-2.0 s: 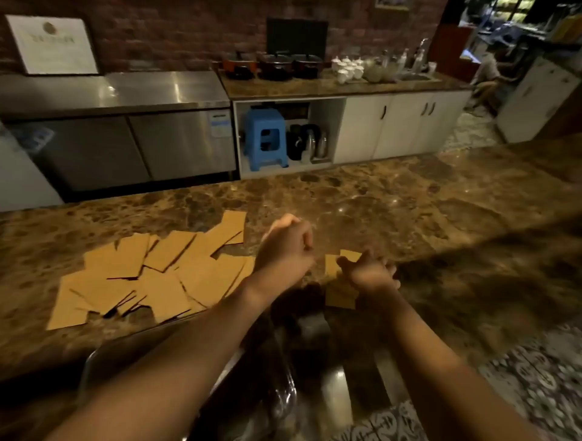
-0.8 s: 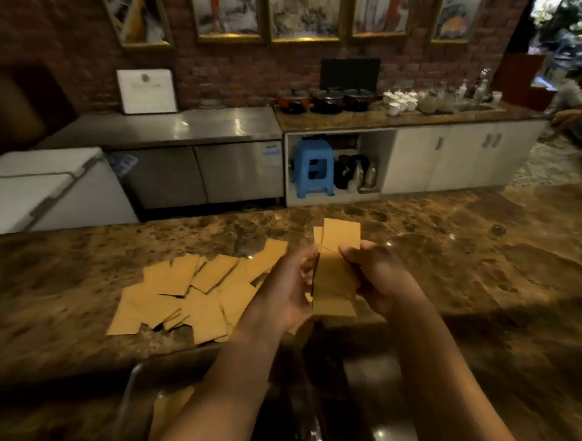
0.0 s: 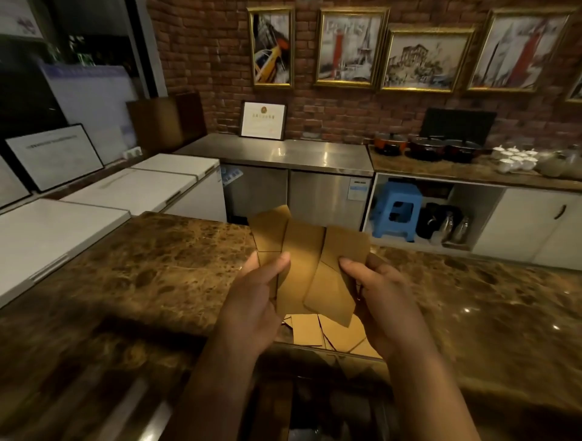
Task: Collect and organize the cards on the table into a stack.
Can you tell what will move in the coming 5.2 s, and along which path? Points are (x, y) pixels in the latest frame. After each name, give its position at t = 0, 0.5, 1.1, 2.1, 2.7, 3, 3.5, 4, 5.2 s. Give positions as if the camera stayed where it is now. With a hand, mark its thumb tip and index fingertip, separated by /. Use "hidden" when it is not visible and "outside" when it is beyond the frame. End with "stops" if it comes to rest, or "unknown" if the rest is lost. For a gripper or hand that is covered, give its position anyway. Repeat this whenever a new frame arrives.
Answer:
stack of brown cardboard cards: (309, 266) (341, 264) (335, 264) (335, 259) (336, 264) (332, 262) (341, 254) (329, 275) (333, 267)
left hand: (287, 253)/(286, 239) (314, 249)/(309, 229) (312, 250)/(337, 246) (321, 252)/(311, 233) (323, 253)/(319, 241) (311, 251)/(309, 246) (325, 244)/(331, 244) (331, 265)/(348, 269) (325, 245)/(333, 237)
right hand: (341, 261)/(337, 247) (367, 248)/(366, 242) (368, 255)/(374, 244) (371, 262)/(377, 249) (366, 267)/(369, 251) (371, 263)/(365, 257) (362, 251)/(363, 234) (371, 267)/(394, 257) (354, 259)/(357, 247)

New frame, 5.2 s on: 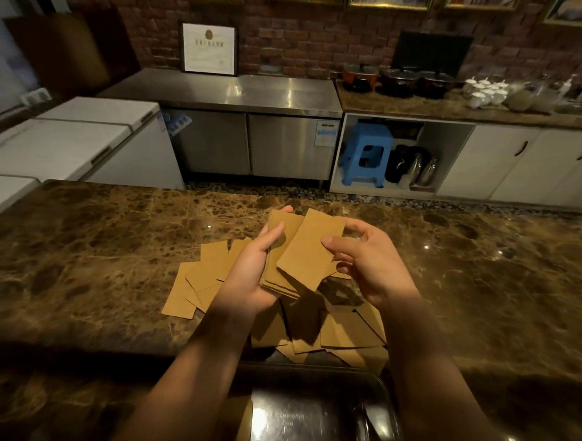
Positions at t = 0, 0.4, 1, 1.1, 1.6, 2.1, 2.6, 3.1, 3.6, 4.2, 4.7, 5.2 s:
stack of brown cardboard cards: (296, 252) (287, 237) (287, 249) (293, 252) (289, 249) (278, 250) (276, 244) (288, 245) (287, 233) (289, 235) (276, 232) (263, 229)
left hand: (283, 223)/(294, 209) (272, 205)/(283, 195) (290, 226)/(291, 209) (295, 230)/(297, 214) (286, 226)/(287, 211) (286, 226)/(280, 207) (294, 225)/(279, 203) (300, 212)/(293, 198) (303, 235)/(284, 188) (304, 239)/(283, 192) (297, 225)/(295, 222) (256, 190)/(265, 178)
right hand: (324, 240)/(327, 221) (322, 267)/(298, 249) (345, 332)/(371, 297) (344, 328)/(364, 308) (334, 335)/(335, 321) (355, 258)/(365, 258) (380, 219)/(386, 225) (373, 215)/(371, 219) (348, 215)/(355, 210) (337, 221)/(334, 212) (321, 245)/(309, 229) (346, 220)/(343, 205)

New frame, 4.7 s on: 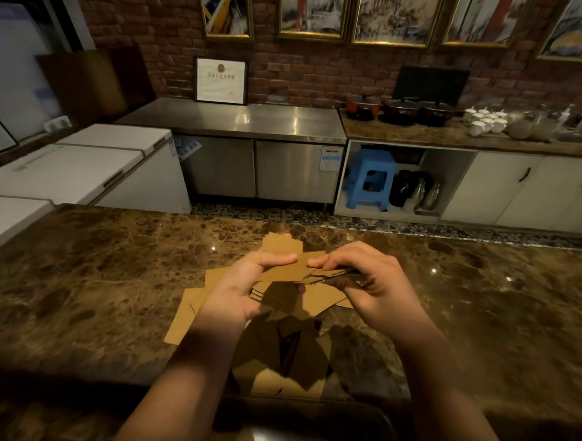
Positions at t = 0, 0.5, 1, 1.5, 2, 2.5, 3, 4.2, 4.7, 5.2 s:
stack of brown cardboard cards: (282, 264) (269, 260) (293, 261) (281, 260) (290, 263) (291, 266) (300, 284) (307, 265) (281, 247) (322, 286)
left hand: (302, 257)/(301, 253) (263, 221)/(272, 210) (304, 254)/(287, 216) (267, 222)/(271, 209) (303, 236)/(293, 216) (276, 231)/(291, 219) (308, 243)/(316, 236) (316, 261)/(302, 208) (288, 234)/(270, 193) (335, 276)/(324, 247)
right hand: (326, 278)/(315, 262) (351, 252)/(348, 237) (337, 261)/(332, 243) (342, 250)/(341, 232) (354, 252)/(353, 228) (348, 259)/(343, 240) (330, 245)/(330, 259) (351, 235)/(348, 232) (299, 266)/(301, 297) (363, 235)/(353, 233)

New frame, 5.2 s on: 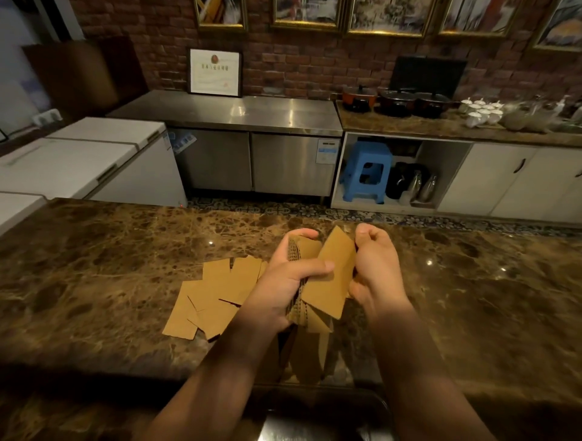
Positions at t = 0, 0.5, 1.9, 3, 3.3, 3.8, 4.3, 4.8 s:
stack of brown cardboard cards: (320, 275) (295, 258) (261, 282) (279, 260) (276, 251) (311, 253) (292, 269) (301, 265)
left hand: (333, 265)/(322, 236) (301, 239)/(286, 213) (259, 250)/(266, 255) (273, 234)/(268, 211) (287, 240)/(269, 205) (319, 252)/(316, 215) (296, 238)/(287, 231) (292, 238)/(286, 228)
right hand: (360, 225)/(351, 223) (315, 236)/(320, 225) (315, 271)/(359, 269) (341, 221)/(324, 235) (333, 232)/(321, 235) (342, 234)/(311, 237) (337, 235)/(302, 234) (319, 233)/(315, 231)

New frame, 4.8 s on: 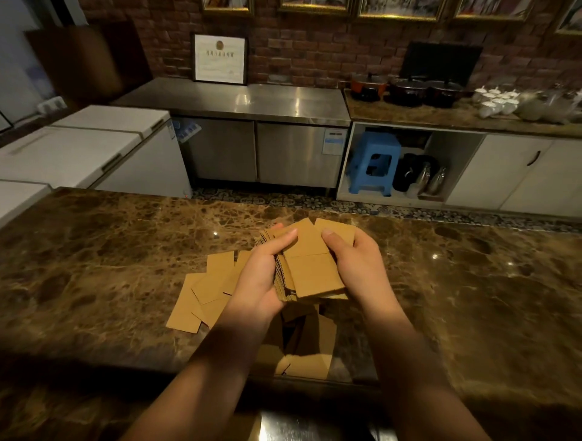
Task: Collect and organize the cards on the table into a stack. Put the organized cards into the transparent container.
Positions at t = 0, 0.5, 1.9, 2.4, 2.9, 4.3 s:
stack of brown cardboard cards: (307, 260) (279, 256) (277, 238) (299, 259) (286, 252) (400, 307)
left hand: (299, 232)/(293, 222) (274, 221)/(272, 211) (276, 225)/(258, 193) (283, 217)/(305, 215) (274, 214)/(278, 203) (389, 273)/(402, 281)
right hand: (327, 227)/(323, 225) (352, 227)/(335, 221) (307, 253)/(310, 256) (313, 218)/(311, 214) (304, 227)/(297, 237) (440, 302)/(430, 291)

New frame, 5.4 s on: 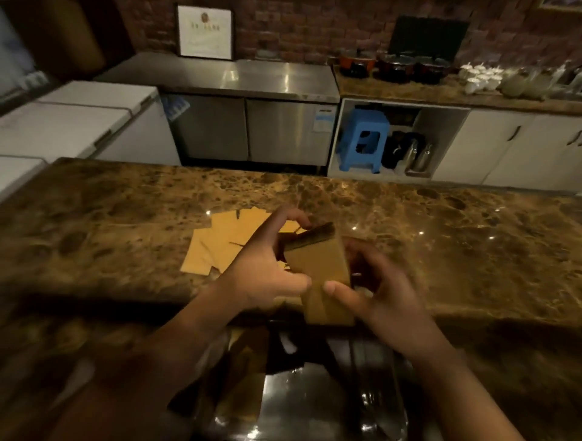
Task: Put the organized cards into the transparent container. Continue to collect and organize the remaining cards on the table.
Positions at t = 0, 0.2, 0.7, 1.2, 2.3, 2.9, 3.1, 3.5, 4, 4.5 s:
stack of brown cardboard cards: (321, 275) (302, 312) (251, 358) (227, 371) (243, 297) stops
small bunch of brown cardboard cards: hidden hidden (299, 286) (299, 286) (304, 267) (321, 206) (315, 194) (319, 187) (306, 189) (270, 194)
left hand: (312, 281)/(312, 226) (283, 297)/(274, 234) (221, 326)/(228, 300) (226, 312)/(223, 285) (295, 264)/(268, 233) (255, 163)/(252, 170) (251, 150)/(243, 145) (261, 159)/(269, 153) (286, 174)/(296, 171) (272, 160)/(293, 183)
right hand: (324, 285)/(329, 246) (309, 308)/(310, 282) (252, 346)/(260, 343) (236, 338)/(250, 337) (291, 275)/(291, 269) (328, 195)/(328, 196) (325, 187)/(319, 183) (327, 181)/(333, 170) (322, 175)/(321, 165) (324, 184)/(324, 164)

